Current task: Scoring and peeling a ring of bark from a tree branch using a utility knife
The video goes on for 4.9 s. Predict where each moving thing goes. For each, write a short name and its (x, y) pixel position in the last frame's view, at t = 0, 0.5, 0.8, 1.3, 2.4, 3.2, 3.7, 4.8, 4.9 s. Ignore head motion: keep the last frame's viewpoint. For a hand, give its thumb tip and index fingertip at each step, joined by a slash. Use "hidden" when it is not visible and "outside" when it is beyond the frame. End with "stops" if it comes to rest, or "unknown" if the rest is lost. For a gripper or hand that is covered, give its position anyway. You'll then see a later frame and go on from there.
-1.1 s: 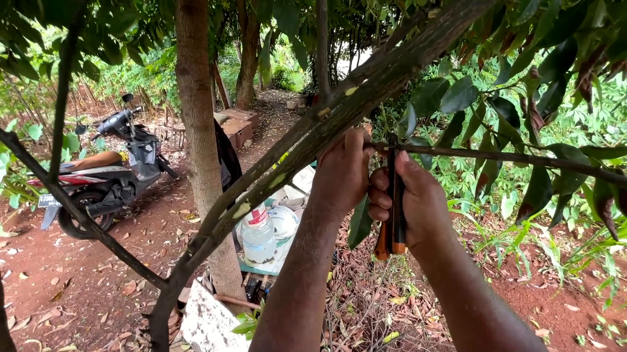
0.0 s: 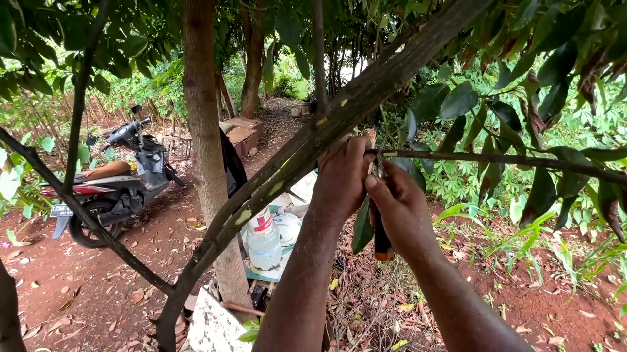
black and orange utility knife: (380, 213) (380, 214) (380, 213) (382, 210) (437, 210) (439, 233) (398, 203) (388, 185) (389, 184)
left hand: (374, 156)/(368, 144) (375, 153)/(368, 145) (371, 152)/(367, 144) (372, 152)/(367, 146) (381, 156)/(374, 146) (395, 160)/(391, 142) (384, 151)/(382, 144) (387, 152)/(389, 131) (391, 152)/(391, 132)
right hand: (370, 179)/(381, 166) (370, 178)/(377, 165) (371, 179)/(374, 168) (371, 176)/(367, 167) (434, 175)/(419, 166) (443, 210)/(423, 210) (397, 193)/(386, 196) (393, 171)/(383, 152) (394, 171)/(383, 154)

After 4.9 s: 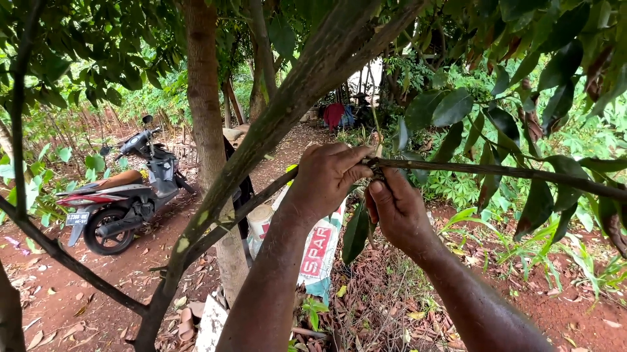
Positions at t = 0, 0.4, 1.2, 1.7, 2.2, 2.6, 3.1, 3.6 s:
black and orange utility knife: (373, 198) (376, 200) (370, 197) (373, 200) (378, 202) (391, 218) (384, 212) (380, 205)
right hand: (378, 185)/(368, 167) (382, 188)/(369, 173) (376, 187)/(372, 167) (380, 189)/(366, 182) (379, 198)/(374, 176) (385, 206)/(381, 175) (387, 190)/(381, 155) (387, 187)/(377, 152)

